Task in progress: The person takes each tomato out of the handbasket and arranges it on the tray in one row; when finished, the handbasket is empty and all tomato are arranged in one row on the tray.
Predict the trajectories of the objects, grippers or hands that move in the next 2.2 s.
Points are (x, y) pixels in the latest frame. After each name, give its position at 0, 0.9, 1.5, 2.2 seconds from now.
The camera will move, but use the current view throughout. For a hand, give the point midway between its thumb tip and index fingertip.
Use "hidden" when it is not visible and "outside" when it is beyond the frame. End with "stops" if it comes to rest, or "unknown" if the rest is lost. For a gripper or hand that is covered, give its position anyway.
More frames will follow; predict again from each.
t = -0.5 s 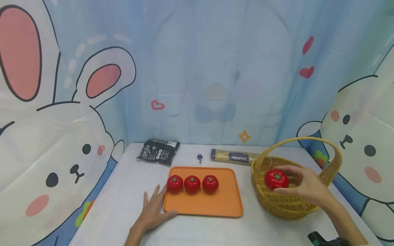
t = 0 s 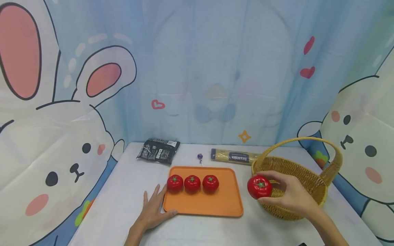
red tomato: (260, 187) (233, 184) (232, 186) hidden
right hand: (265, 183) (241, 180) (241, 183) unknown

